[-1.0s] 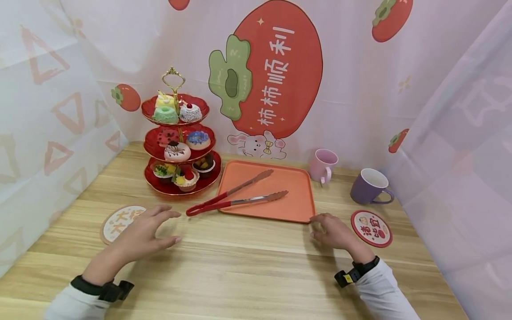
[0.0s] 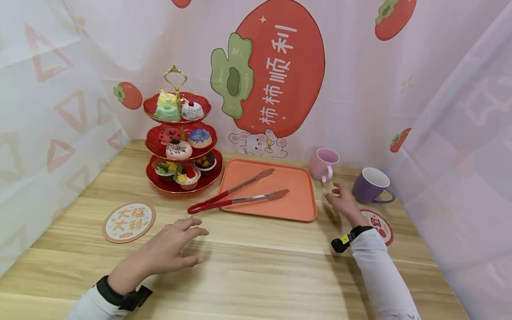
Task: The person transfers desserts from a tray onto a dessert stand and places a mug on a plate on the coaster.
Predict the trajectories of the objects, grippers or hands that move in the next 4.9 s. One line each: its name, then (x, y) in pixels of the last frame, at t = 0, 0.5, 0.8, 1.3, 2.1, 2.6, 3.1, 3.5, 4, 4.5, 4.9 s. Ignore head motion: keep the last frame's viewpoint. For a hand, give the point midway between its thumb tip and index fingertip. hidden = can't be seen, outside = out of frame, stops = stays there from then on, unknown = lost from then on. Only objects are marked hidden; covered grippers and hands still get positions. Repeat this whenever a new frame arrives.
pink mug: (324, 164) (324, 164) (324, 164) (324, 164) (330, 164) (327, 163) (313, 167) (297, 177) (282, 193) (267, 205) (257, 211)
left hand: (200, 249) (208, 252) (209, 252) (209, 254) (206, 254) (208, 253) (209, 251) (214, 249) (221, 233) (238, 216) (245, 208)
right hand: (327, 188) (324, 176) (325, 176) (325, 176) (331, 177) (332, 179) (323, 186) (311, 196) (299, 210) (285, 220) (278, 226)

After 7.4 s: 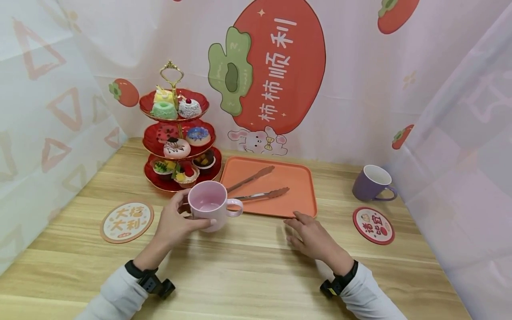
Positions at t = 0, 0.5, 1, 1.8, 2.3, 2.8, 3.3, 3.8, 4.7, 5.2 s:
pink mug: (208, 204) (176, 200) (148, 202) (122, 206) stops
left hand: (200, 205) (168, 201) (138, 202) (112, 208) (110, 210) (109, 206) (116, 196) (159, 207) (189, 239) (194, 243)
right hand: (283, 231) (285, 233) (285, 233) (288, 235) (289, 237) (290, 237) (301, 231) (317, 225) (358, 222) (382, 227)

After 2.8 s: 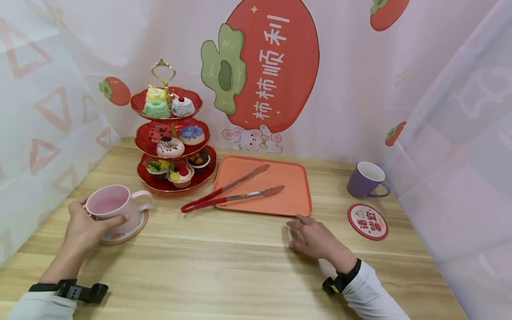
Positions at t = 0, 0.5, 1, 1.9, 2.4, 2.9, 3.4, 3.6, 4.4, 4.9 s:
red-rimmed round coaster: (368, 221) (368, 221) (368, 221) (368, 221) (367, 221) (367, 221) (367, 222) (367, 222) (364, 214) (340, 214)
left hand: (101, 207) (108, 197) (153, 207) (185, 239) (189, 243) (188, 245) (187, 244) (187, 244) (186, 245) (190, 245)
right hand: (285, 235) (296, 228) (313, 222) (353, 219) (377, 223) (378, 220) (384, 218) (385, 217) (381, 210) (353, 209)

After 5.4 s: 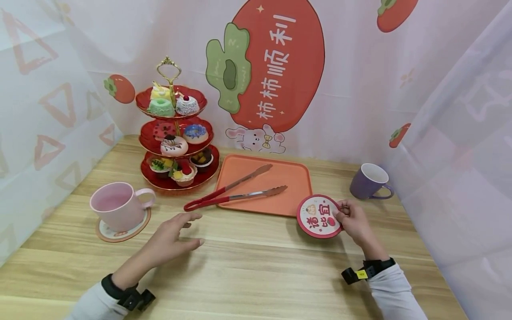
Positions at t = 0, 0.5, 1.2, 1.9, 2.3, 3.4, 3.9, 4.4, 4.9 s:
red-rimmed round coaster: (321, 217) (294, 222) (264, 232) (256, 233) (251, 235) (195, 237) (181, 238) stops
left hand: (198, 229) (214, 225) (239, 233) (234, 232) (228, 232) (173, 233) (159, 235) (152, 231) (156, 233)
right hand: (332, 209) (306, 215) (278, 223) (269, 225) (267, 227) (282, 235) (288, 233) stops

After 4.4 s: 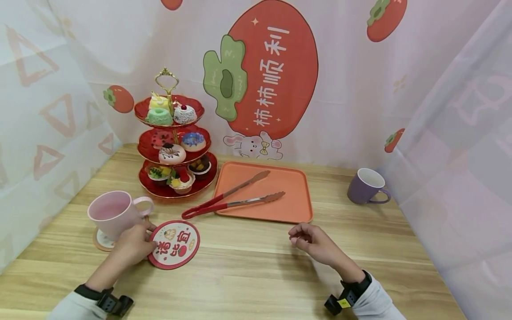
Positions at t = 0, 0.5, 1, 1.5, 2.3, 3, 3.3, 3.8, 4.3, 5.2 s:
left hand: (150, 239) (154, 241) (168, 241) (188, 243) (204, 254) (207, 263) stops
right hand: (287, 239) (288, 241) (297, 227) (310, 219) (347, 211) (377, 198) (379, 196) (377, 198) (376, 198) (374, 201)

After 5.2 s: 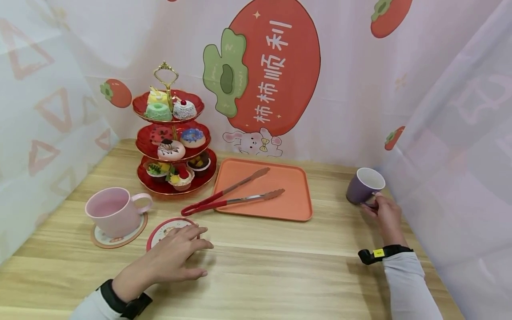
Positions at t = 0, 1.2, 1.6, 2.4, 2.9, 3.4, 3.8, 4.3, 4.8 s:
purple mug with white inside: (365, 186) (317, 192) (300, 199) (272, 215) (256, 218) (254, 215) (254, 214) (248, 211) (237, 214)
left hand: (205, 262) (207, 254) (210, 254) (227, 234) (241, 221) (247, 217) (247, 215) (239, 213) (229, 215)
right hand: (373, 199) (334, 208) (318, 214) (294, 228) (280, 232) (276, 228) (276, 228) (268, 221) (273, 226)

